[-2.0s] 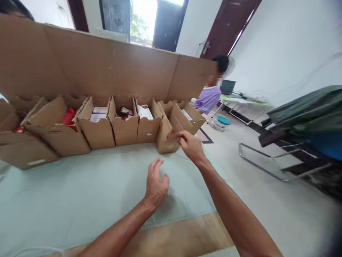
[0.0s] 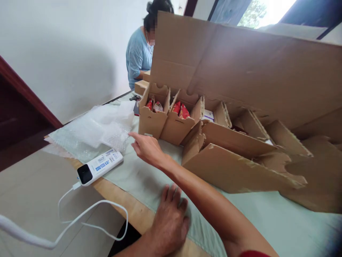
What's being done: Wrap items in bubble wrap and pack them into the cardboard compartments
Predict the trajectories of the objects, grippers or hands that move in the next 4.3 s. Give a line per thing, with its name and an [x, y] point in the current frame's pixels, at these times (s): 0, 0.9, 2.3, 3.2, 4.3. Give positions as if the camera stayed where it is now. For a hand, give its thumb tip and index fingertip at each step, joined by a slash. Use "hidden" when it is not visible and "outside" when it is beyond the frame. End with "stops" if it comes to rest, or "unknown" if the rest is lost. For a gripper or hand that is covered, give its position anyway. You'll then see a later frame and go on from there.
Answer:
bubble wrap sheet: [115, 136] [190, 200] [216, 230] [206, 235] [202, 222]
left hand: [189, 221]/[189, 200] [160, 194]/[163, 192] [175, 220]/[187, 216] [172, 198]/[170, 186] [159, 174]/[160, 168]
right hand: [133, 144]/[127, 136] [222, 220]/[211, 227] outside [235, 225]/[234, 213] [240, 218]/[234, 203]

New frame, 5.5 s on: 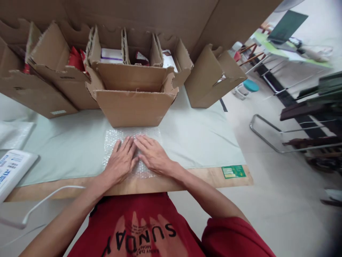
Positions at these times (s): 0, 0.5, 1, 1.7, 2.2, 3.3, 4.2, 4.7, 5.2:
cardboard box with red snack bag: [134, 98] [134, 98] [134, 98] [134, 98] [134, 98] [134, 98] [134, 98] [134, 98] [141, 102]
bubble wrap sheet: [133, 151] [133, 154] [140, 149] [142, 152] [144, 164] [134, 151] [135, 156] [151, 150] [186, 47]
left hand: [136, 156]/[137, 142] [130, 182]/[133, 161] [116, 151]/[116, 153] [114, 150]/[115, 138] [128, 163]/[142, 155] [133, 174]/[137, 166] [131, 161]/[129, 151] [146, 152]/[145, 134] [119, 115]/[123, 111]
right hand: [140, 156]/[136, 142] [165, 172]/[156, 169] [163, 153]/[164, 143] [162, 151]/[161, 150] [156, 182]/[152, 176] [147, 166]/[139, 165] [144, 160]/[138, 156] [151, 150]/[148, 150] [192, 56]/[199, 47]

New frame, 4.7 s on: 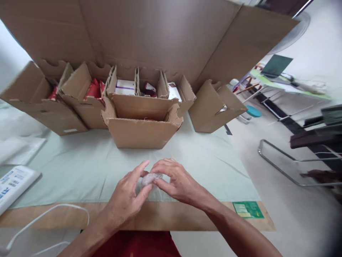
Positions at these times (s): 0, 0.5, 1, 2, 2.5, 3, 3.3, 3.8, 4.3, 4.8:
cardboard box with red snack bag: [142, 125] [145, 125] [142, 127] [145, 128] [143, 103] [151, 150] [177, 157] [207, 157] [209, 140] [211, 136]
bubble wrap sheet: [152, 179] [187, 94] [121, 119] [126, 120] [117, 90] [131, 142] [164, 165] [201, 177] [203, 150] [208, 149]
left hand: [147, 181]/[147, 160] [124, 140]/[128, 137] [124, 140]/[128, 137] [129, 136]/[118, 119] [113, 119]/[106, 93] unknown
right hand: [153, 179]/[149, 178] [192, 100]/[199, 94] [125, 114]/[123, 118] [167, 136]/[171, 122] [182, 128]/[188, 108] [176, 173]/[185, 151] [211, 153]/[210, 139] [214, 193]/[211, 173] [209, 165]/[212, 155] [213, 162]/[213, 149]

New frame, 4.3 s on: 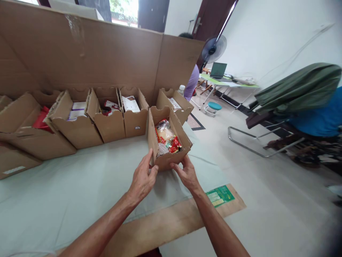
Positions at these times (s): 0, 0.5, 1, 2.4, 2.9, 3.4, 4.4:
cardboard box with red snack bag: [167, 139] [167, 136] [171, 135] [158, 111] [159, 111] [156, 109] [156, 109]
cardboard box with white carton: [134, 112] [134, 112] [134, 112] [134, 112] [134, 112] [135, 116] [102, 148]
bubble wrap sheet: [162, 149] [166, 148] [172, 147] hidden hidden hidden hidden
left hand: [156, 167]/[153, 150] [159, 165]/[156, 149] [158, 160]/[162, 144] [156, 129]/[152, 119] [153, 123]/[154, 120] [140, 161]/[141, 155] [79, 171]/[78, 163]
right hand: [172, 163]/[175, 152] [174, 158]/[175, 146] [176, 155]/[177, 147] [171, 102]/[173, 103] [172, 101]/[173, 101] [142, 119]/[140, 120] [129, 159]/[131, 150]

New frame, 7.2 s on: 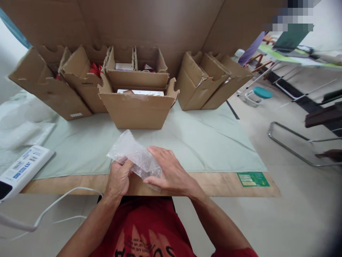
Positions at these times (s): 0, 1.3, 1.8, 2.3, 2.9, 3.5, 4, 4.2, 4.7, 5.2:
bubble wrap sheet: [134, 156] [146, 163] [148, 160] [148, 161] [144, 155] [146, 156] [144, 157] [146, 162] stops
left hand: [138, 156]/[136, 154] [139, 152]/[136, 135] [139, 152]/[134, 137] [137, 162]/[136, 146] [119, 179]/[127, 153] [128, 155]/[125, 159] [127, 153]/[119, 143] [124, 154]/[120, 142] [130, 145]/[134, 132] [140, 187]/[147, 182]
right hand: [145, 177]/[145, 152] [156, 153]/[157, 133] [157, 153]/[160, 137] [178, 161]/[171, 149] [175, 158]/[169, 162] [169, 152]/[168, 145] [164, 146]/[164, 137] [166, 154]/[165, 150] [160, 176]/[154, 166] [159, 183]/[156, 172]

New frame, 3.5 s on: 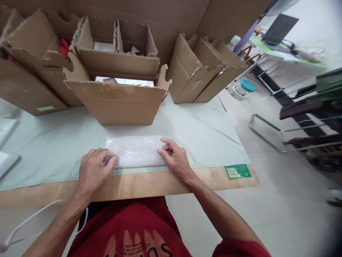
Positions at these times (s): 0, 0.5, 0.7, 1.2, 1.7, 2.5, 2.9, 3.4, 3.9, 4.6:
bubble wrap sheet: [136, 151] [134, 150] [135, 156] [133, 161] [131, 160] [134, 155] [135, 153] [138, 151] [133, 154] [136, 164]
left hand: [113, 155]/[110, 160] [113, 153]/[103, 141] [109, 153]/[104, 140] [115, 144]/[119, 129] [128, 190]/[135, 185] [125, 168]/[126, 162] [125, 170]/[125, 160] [129, 156]/[131, 151] [129, 161]/[131, 150] [133, 169]/[137, 154]
right hand: [159, 149]/[158, 141] [154, 142]/[155, 132] [156, 152]/[155, 148] [150, 176]/[144, 165] [148, 185]/[145, 171] [143, 172]/[143, 160] [143, 171]/[136, 168] [145, 163]/[141, 153] [142, 158]/[138, 151] [139, 166]/[137, 156]

